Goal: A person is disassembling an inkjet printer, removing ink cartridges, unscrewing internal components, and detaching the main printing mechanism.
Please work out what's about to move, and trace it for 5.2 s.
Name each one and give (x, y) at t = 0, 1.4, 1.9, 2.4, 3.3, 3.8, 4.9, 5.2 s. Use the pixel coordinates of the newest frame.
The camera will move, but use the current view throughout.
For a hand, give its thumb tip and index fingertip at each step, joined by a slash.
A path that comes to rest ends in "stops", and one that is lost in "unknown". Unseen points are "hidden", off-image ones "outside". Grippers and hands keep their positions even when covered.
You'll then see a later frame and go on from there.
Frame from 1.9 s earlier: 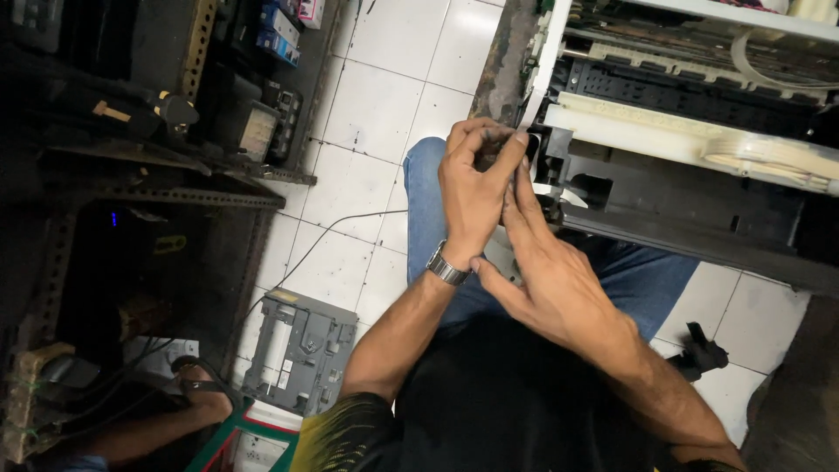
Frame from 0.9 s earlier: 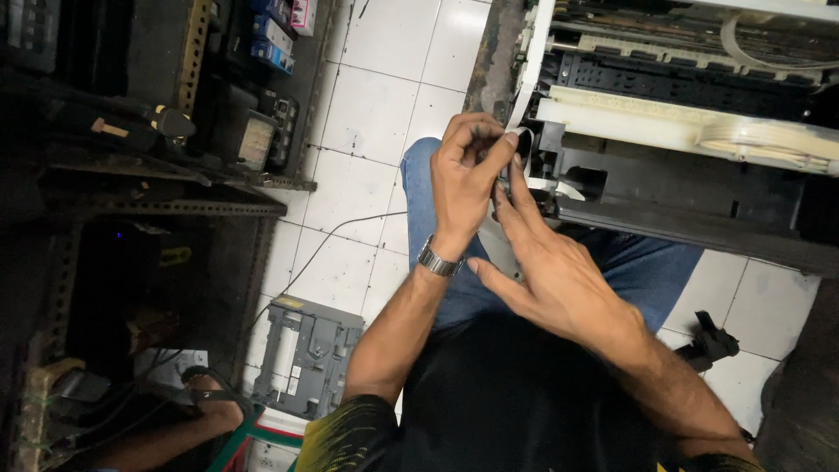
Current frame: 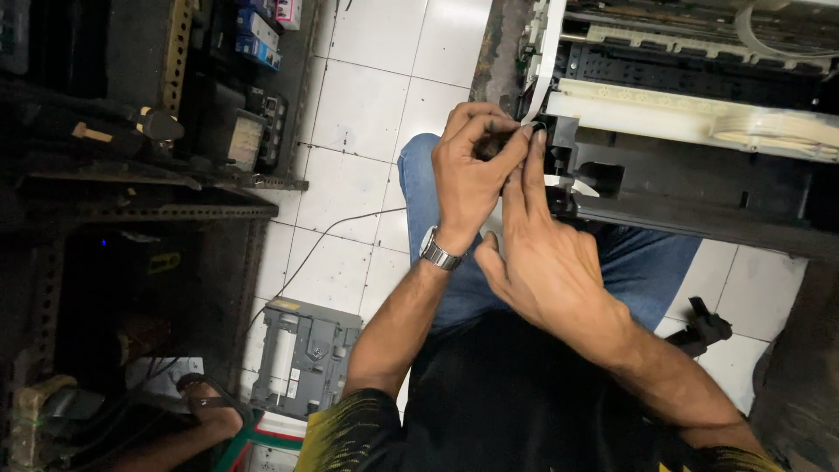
left hand: (526, 136)/(515, 133) (524, 133)/(515, 126) (523, 134)/(518, 130) (525, 135)/(521, 131) (525, 129)/(518, 129) (523, 127)/(515, 128) (526, 112)/(519, 105) (520, 120)/(518, 116)
right hand: (486, 240)/(527, 158) (477, 247)/(511, 175) (481, 233)/(511, 159) (483, 221)/(517, 174) (481, 249)/(513, 181) (484, 246)/(515, 181) (512, 327)/(494, 288) (507, 327)/(492, 292)

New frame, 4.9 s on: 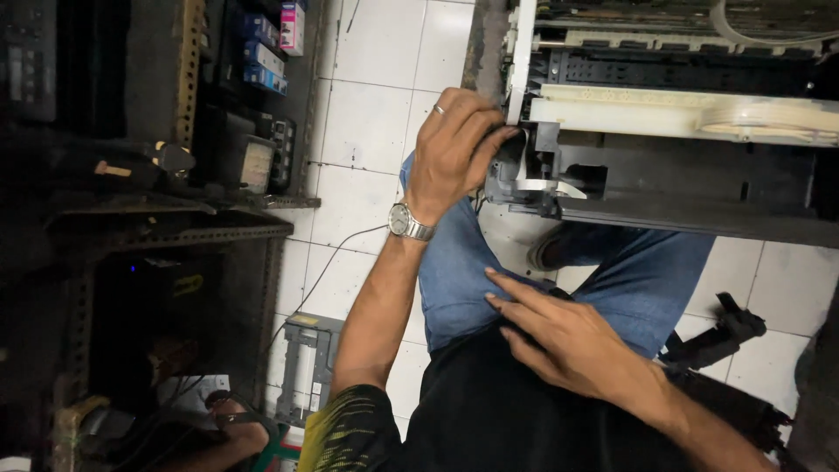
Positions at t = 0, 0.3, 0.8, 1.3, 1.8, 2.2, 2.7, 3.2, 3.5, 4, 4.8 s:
left hand: (512, 127)/(504, 120) (507, 135)/(504, 131) (513, 137)/(508, 135) (477, 129)/(478, 109) (496, 118)/(511, 33) (495, 107)/(500, 8) (464, 116)/(470, 19) outside outside outside outside
right hand: (513, 341)/(493, 303) (510, 341)/(492, 306) (503, 339)/(485, 305) (504, 334)/(488, 301) (509, 331)/(498, 301) (516, 331)/(504, 303) (545, 325)/(534, 292) (561, 307)/(555, 275) (564, 305)/(559, 279) (613, 286)/(605, 268) outside

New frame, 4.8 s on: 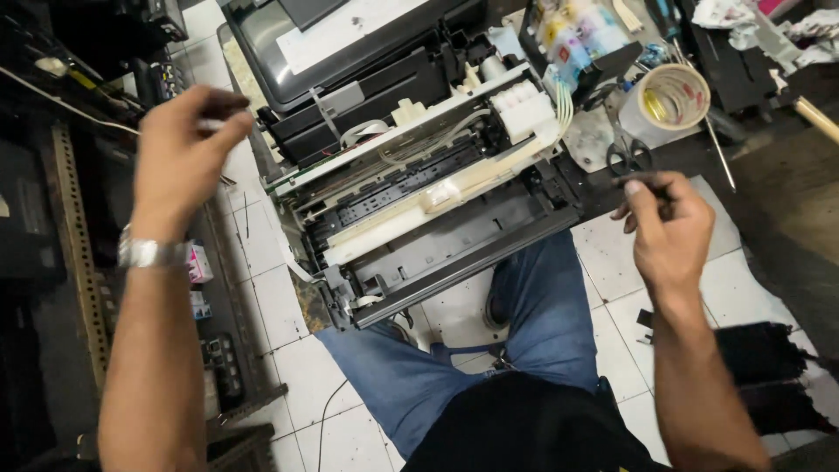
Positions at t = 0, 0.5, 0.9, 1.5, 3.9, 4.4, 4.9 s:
open inkjet printer chassis: (422, 187) (422, 187) (430, 194) (431, 186) (412, 233) (412, 230) (414, 249)
multicolor ink tank unit: (579, 37) (579, 37) (590, 28) (611, 21) (239, 187) hidden hidden
left hand: (247, 121)/(246, 104) (377, 111)/(370, 63) (374, 120)/(357, 121) (366, 122)/(348, 117) (227, 290)/(209, 277) (187, 190)/(199, 165) (222, 177)/(222, 153)
right hand: (636, 190)/(635, 187) (610, 68)/(672, 25) (594, 87)/(633, 60) (615, 76)/(658, 39) unknown

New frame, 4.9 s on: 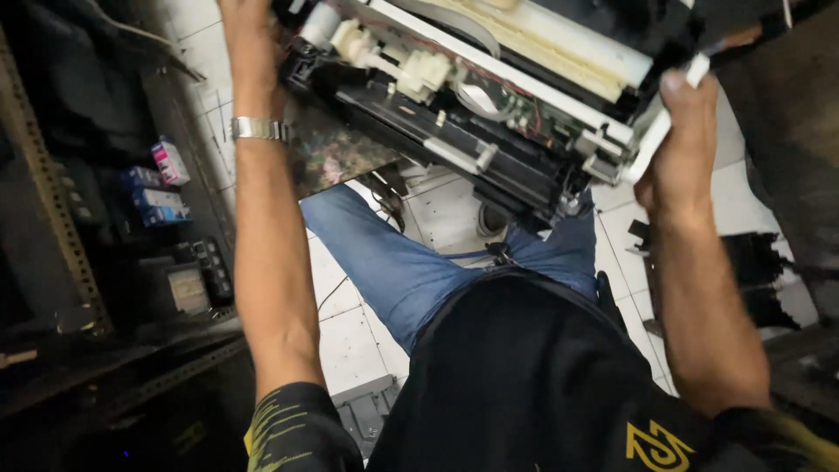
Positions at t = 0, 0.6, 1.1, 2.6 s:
open inkjet printer chassis: (505, 52) (501, 21) (493, 11) (476, 8)
multicolor ink tank unit: hidden outside outside (285, 1)
left hand: outside outside outside (292, 61)/(233, 69)
right hand: (679, 90)/(666, 84) (689, 33)/(674, 31) (675, 36)/(653, 31) outside

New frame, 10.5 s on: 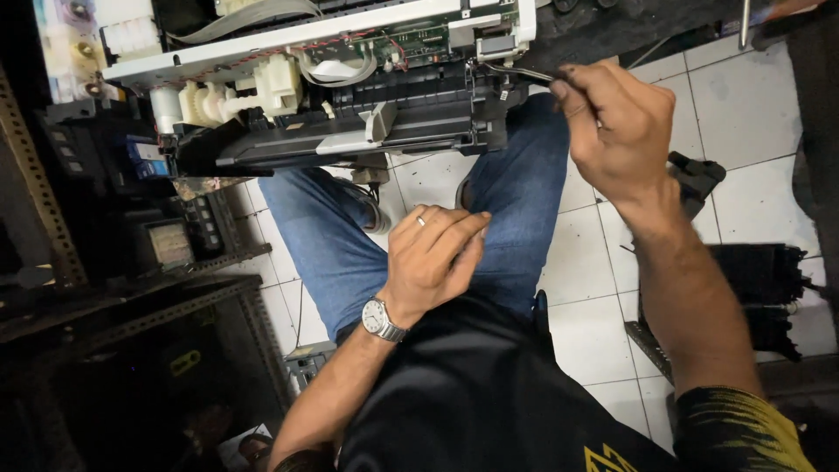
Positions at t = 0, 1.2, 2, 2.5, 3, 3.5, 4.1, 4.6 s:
metal tweezers: (537, 77) (531, 69) (527, 72) (530, 87) (557, 98) (547, 95) (515, 100) (516, 110)
left hand: (480, 227)/(486, 216) (496, 222)/(499, 210) (492, 218)/(495, 206) (491, 222)/(494, 207) (502, 225)/(507, 211) (506, 229)/(512, 216) (472, 217)/(479, 205) (447, 159)/(430, 130)
right hand: (559, 79)/(552, 73) (548, 59)/(542, 68) (547, 59)/(556, 87) (549, 82)/(557, 102) (577, 115)/(578, 97) (555, 111)/(553, 88) (526, 116)/(527, 104) (530, 122)/(521, 112)

